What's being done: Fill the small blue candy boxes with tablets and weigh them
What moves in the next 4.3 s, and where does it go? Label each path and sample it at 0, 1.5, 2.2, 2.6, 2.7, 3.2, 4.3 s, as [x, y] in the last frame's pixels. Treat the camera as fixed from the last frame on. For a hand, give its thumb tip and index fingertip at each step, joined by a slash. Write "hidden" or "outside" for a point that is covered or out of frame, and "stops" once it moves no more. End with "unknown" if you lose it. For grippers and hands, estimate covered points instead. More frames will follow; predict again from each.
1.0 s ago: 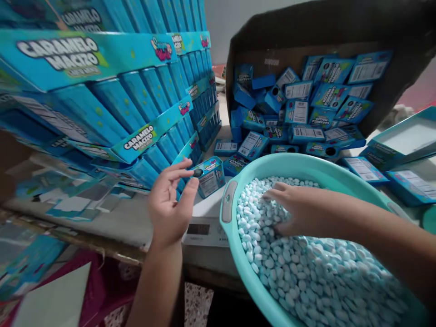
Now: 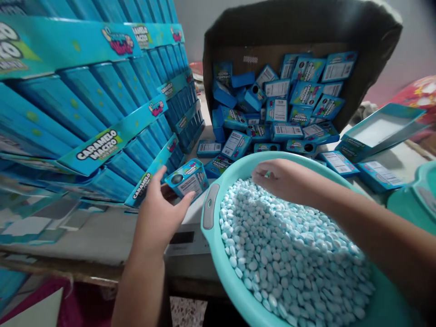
small blue candy box: [188, 181] [257, 153] [233, 156] [188, 185] [192, 187] stops
left hand: [194, 191]/[169, 166] [256, 174]/[282, 167] [227, 181]/[238, 158] [193, 195]/[173, 186] [195, 197]/[174, 185] [152, 202]/[163, 185] [161, 204]/[166, 187]
right hand: [251, 175]/[254, 183] [279, 138]/[255, 147] [273, 130]/[248, 154] [244, 200]/[237, 192] [248, 231]/[233, 202] [259, 225]/[249, 216] [255, 195]/[251, 194]

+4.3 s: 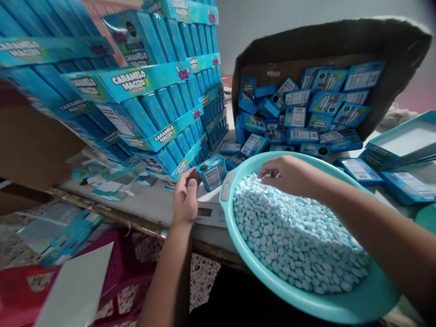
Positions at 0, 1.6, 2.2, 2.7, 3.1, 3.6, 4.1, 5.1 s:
small blue candy box: [213, 173] [213, 173] [213, 173] [220, 163] [243, 171] [211, 175] stops
left hand: [193, 178]/[196, 170] [168, 191]/[175, 188] [204, 183]/[193, 172] [216, 181]/[209, 163] [235, 182]/[245, 164] [214, 181]/[206, 177] [185, 180]/[192, 170] [191, 184]/[194, 172]
right hand: [263, 181]/[260, 182] [261, 196]/[258, 190] [260, 194]/[267, 194] [261, 197]/[261, 195] [263, 200]/[260, 192] [262, 199]/[260, 193] [262, 202]/[262, 195] [268, 201]/[269, 202]

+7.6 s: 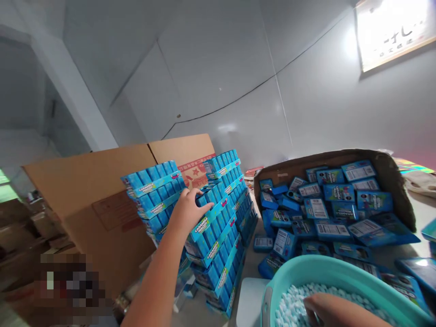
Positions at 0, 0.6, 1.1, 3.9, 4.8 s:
small blue candy box: [270, 266] [270, 266] [273, 257] [306, 274] [320, 299]
handful of blue and white tablets: hidden hidden hidden [344, 294] [342, 283]
left hand: [211, 202]/[202, 195] [236, 217]/[233, 217] [279, 253]/[273, 255] [315, 288]/[303, 265] [335, 322]/[333, 297]
right hand: outside outside/[314, 326] [295, 321]/[300, 306] [327, 263]/[324, 269] [335, 256]/[333, 267]

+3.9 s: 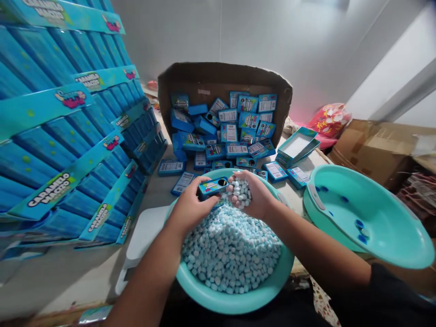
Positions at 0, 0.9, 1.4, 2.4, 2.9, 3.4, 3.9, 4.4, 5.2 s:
small blue candy box: [213, 187] [222, 202] [222, 200] [208, 184] [204, 183] [208, 187] [215, 198] [218, 198] [219, 196]
handful of blue and white tablets: hidden hidden hidden hidden hidden hidden [240, 177] [236, 185] hidden
left hand: [218, 195]/[211, 181] [229, 213]/[230, 197] [228, 210]/[229, 194] [217, 190]/[209, 179] [215, 189]/[208, 177] [216, 195]/[211, 182] [226, 205]/[223, 192] [227, 208]/[226, 193] [227, 204]/[223, 189]
right hand: [233, 174]/[230, 179] [243, 167]/[239, 176] [241, 171]/[240, 178] [209, 214]/[213, 221] [216, 204]/[213, 219] unknown

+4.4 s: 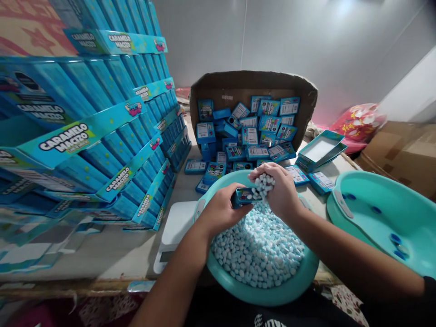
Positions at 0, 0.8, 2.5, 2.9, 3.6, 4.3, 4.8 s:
small blue candy box: [246, 196] [245, 195] [233, 184] [240, 190] [243, 195] [237, 192] [239, 191]
handful of blue and white tablets: hidden hidden hidden [263, 189] [257, 190] [250, 193] [261, 197]
left hand: [253, 206]/[251, 192] [252, 203]/[248, 189] [241, 189]/[234, 178] [244, 199]/[241, 186] [248, 206]/[246, 191] [247, 201]/[241, 186] [247, 199]/[241, 186]
right hand: [263, 167]/[260, 171] [260, 192]/[252, 196] unknown

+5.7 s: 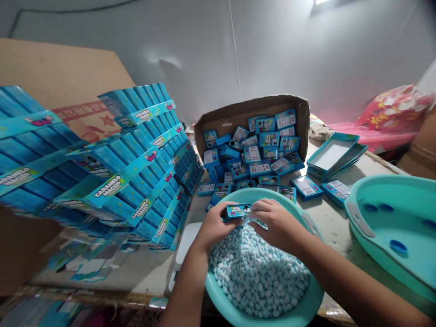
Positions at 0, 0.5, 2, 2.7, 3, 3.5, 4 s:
small blue candy box: [238, 212] [184, 212] [186, 226] [185, 234] [191, 231] [189, 232] [194, 228]
left hand: [243, 221]/[239, 205] [193, 212]/[183, 205] [186, 235]/[175, 227] [186, 245]/[176, 236] [192, 243]/[182, 231] [191, 245]/[185, 235] [201, 243]/[191, 232]
right hand: [250, 222]/[248, 221] [260, 245]/[256, 231] [256, 234]/[256, 228] [254, 233]/[256, 229] stops

